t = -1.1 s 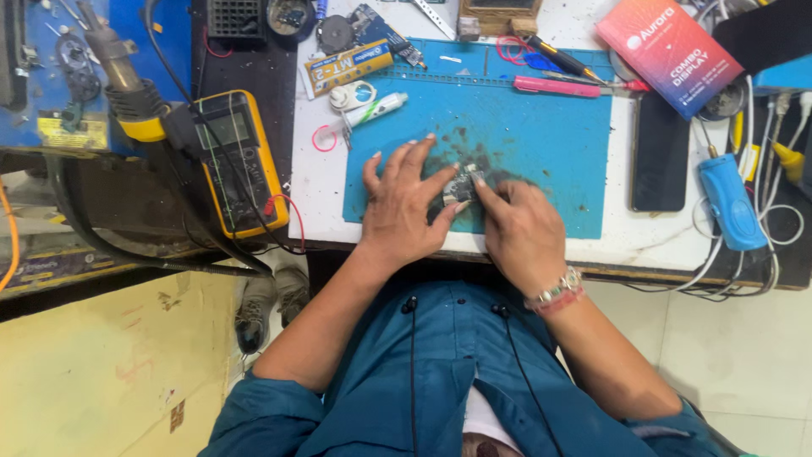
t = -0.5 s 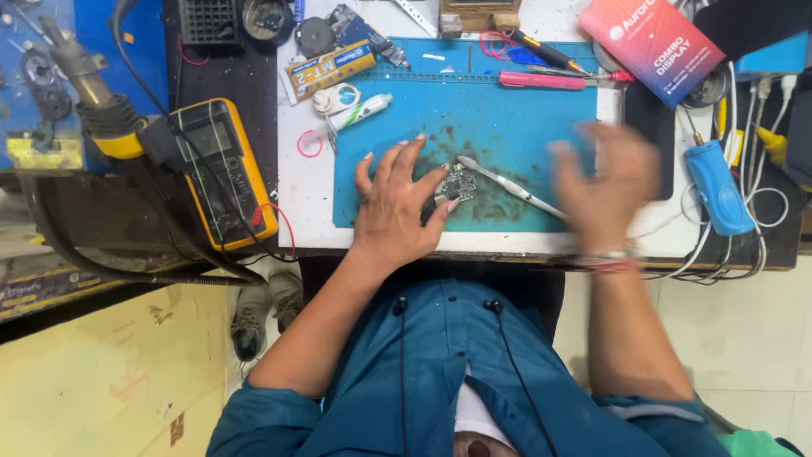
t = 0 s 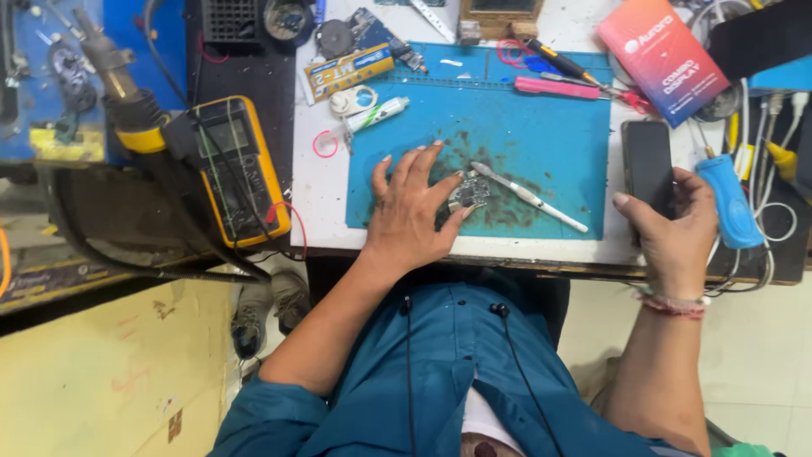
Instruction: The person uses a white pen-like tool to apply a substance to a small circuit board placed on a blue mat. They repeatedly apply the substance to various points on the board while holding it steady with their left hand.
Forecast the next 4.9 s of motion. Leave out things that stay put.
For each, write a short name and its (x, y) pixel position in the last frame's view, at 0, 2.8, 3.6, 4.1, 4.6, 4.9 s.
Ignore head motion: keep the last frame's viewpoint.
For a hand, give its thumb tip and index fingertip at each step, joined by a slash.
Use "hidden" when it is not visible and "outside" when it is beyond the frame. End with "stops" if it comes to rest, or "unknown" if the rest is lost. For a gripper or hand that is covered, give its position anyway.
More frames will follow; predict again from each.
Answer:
black smartphone: (648, 173) outside (479, 4) (479, 10) (473, 23) (473, 23)
right hand: (619, 195)/(673, 167) outside (467, 19)/outside (488, 26)/outside (505, 16)/outside (501, 193)/(504, 171)

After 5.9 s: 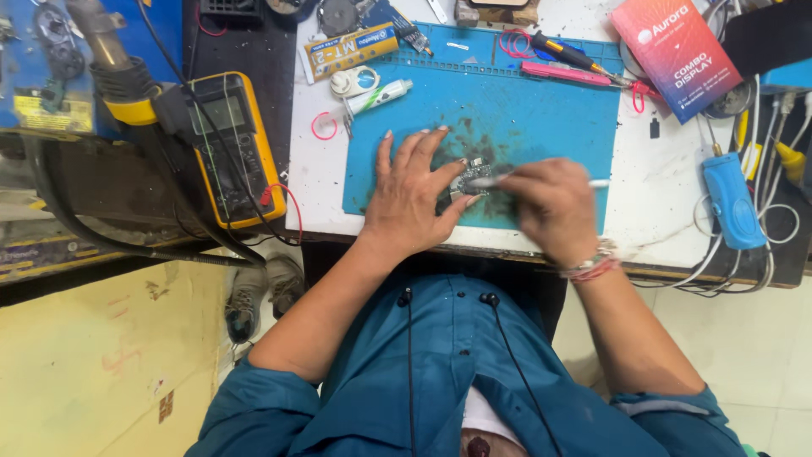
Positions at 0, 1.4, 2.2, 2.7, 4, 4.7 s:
white toothbrush-like tool: (535, 183) (541, 177) (524, 177) (530, 184) (495, 200) (498, 202)
left hand: (471, 204)/(463, 168) (388, 343)/(407, 325) (253, 297)/(218, 273) (374, 273)/(340, 227) (464, 203)/(460, 159) (461, 202)/(452, 151)
right hand: (524, 194)/(504, 182) (521, 184)/(511, 175) (499, 173)/(497, 165) (506, 182)/(496, 169) (493, 204)/(480, 182) (504, 28)/(530, 2)

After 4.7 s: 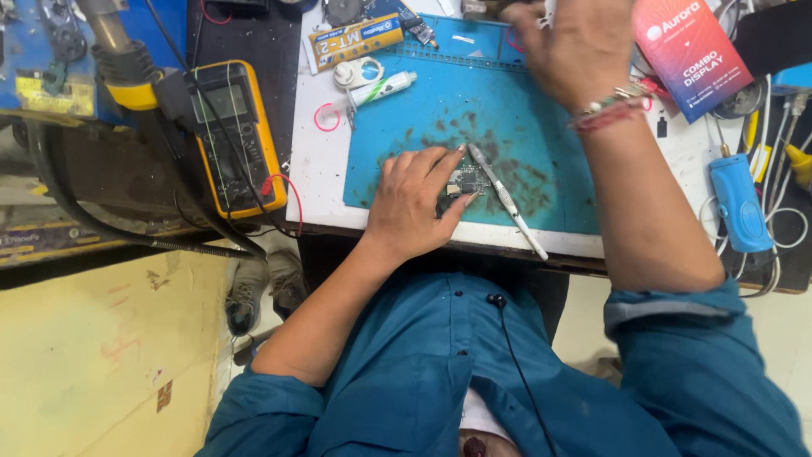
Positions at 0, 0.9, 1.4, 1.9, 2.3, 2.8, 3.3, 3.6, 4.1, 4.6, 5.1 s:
white toothbrush-like tool: (506, 201) (525, 187) (536, 179) (516, 188) (547, 185) (522, 189) (563, 171) (553, 167) (534, 180) (543, 183) (565, 127)
small circuit board: (467, 178) (472, 174) (472, 174) (474, 175) (475, 173) (475, 175) (477, 177) stops
left hand: (468, 199)/(461, 147) (471, 198)/(466, 144) (471, 198)/(469, 144) (473, 198)/(473, 148) (473, 198)/(471, 148) (474, 199)/(472, 149) (478, 204)/(465, 139) (489, 197)/(487, 131) (485, 199)/(489, 136) stops
right hand: (517, 22)/outside (533, 202)/(513, 184) (545, 191)/(521, 175) (531, 210)/(507, 190) (561, 199)/(530, 182) (531, 211)/(503, 192) (566, 178)/(555, 166) (543, 178)/(528, 163) (525, 195)/(500, 182) (528, 197)/(506, 183) (551, 136)/(532, 119)

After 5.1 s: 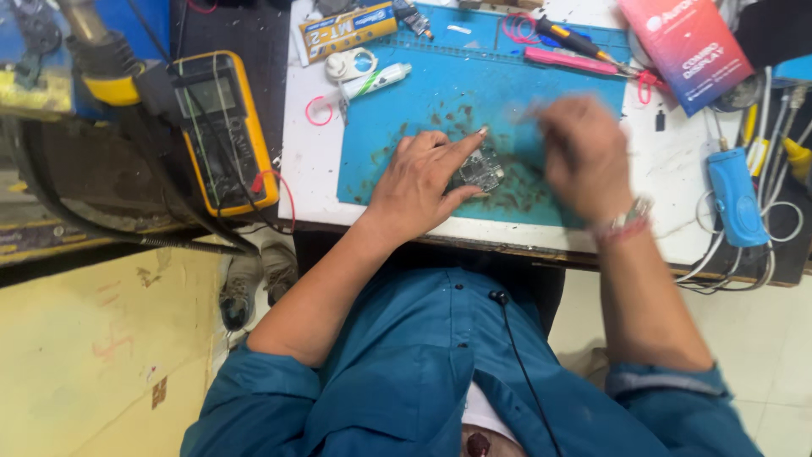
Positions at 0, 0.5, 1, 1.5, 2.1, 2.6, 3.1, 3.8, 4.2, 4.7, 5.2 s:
white toothbrush-like tool: (565, 119) (551, 143) (539, 165) (535, 160) (541, 166) (535, 177) (534, 176) (533, 178) (544, 167) (540, 183) (534, 187)
left hand: (479, 194)/(483, 127) (472, 195)/(473, 132) (474, 199)/(464, 146) (470, 196)/(463, 146) (473, 195)/(465, 144) (477, 197)/(470, 146) stops
right hand: (551, 128)/(531, 110) outside (520, 186)/(493, 172) (514, 178)/(487, 166) (518, 182)/(493, 168) (512, 194)/(489, 181) (514, 197)/(492, 181) (514, 195)/(489, 184) (521, 185)/(496, 169) (524, 195)/(498, 182) (517, 193)/(489, 183)

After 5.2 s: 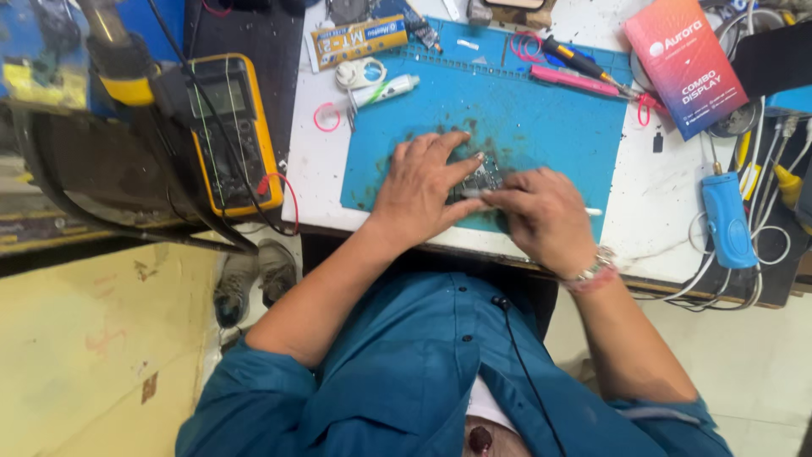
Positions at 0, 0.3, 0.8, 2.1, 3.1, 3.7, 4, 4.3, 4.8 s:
white toothbrush-like tool: (533, 202) (539, 202) (538, 201) (561, 76) (554, 200) (532, 191) (532, 191) (528, 190) (521, 183)
small circuit board: (480, 178) (483, 178) (484, 177) (485, 182) (498, 166) (491, 165) stops
left hand: (481, 210)/(478, 159) (481, 209)/(479, 159) (482, 208)/(480, 160) (482, 206)/(478, 158) (485, 199)/(481, 150) (488, 191)/(478, 148) stops
right hand: (516, 207)/(491, 196) (521, 206)/(498, 195) (517, 205)/(497, 196) (535, 79)/(529, 60) (517, 186)/(515, 176) (514, 181)/(504, 163) (514, 181)/(501, 165) (509, 181)/(498, 164) (511, 177)/(499, 158)

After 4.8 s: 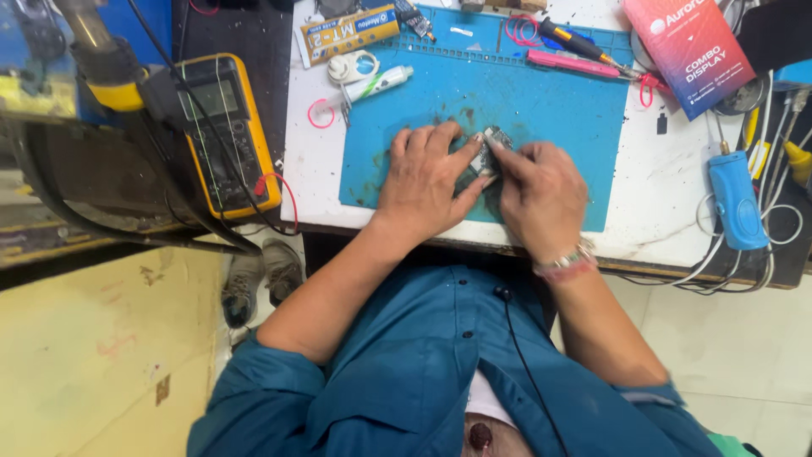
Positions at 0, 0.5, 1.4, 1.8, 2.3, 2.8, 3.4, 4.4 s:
white toothbrush-like tool: (519, 173) (517, 174) (514, 171) (519, 178) (514, 167) (528, 180) (531, 189) (521, 179)
small circuit board: (488, 152) (486, 154) (482, 152) (484, 153) (483, 152) (485, 155) (486, 158) (480, 167)

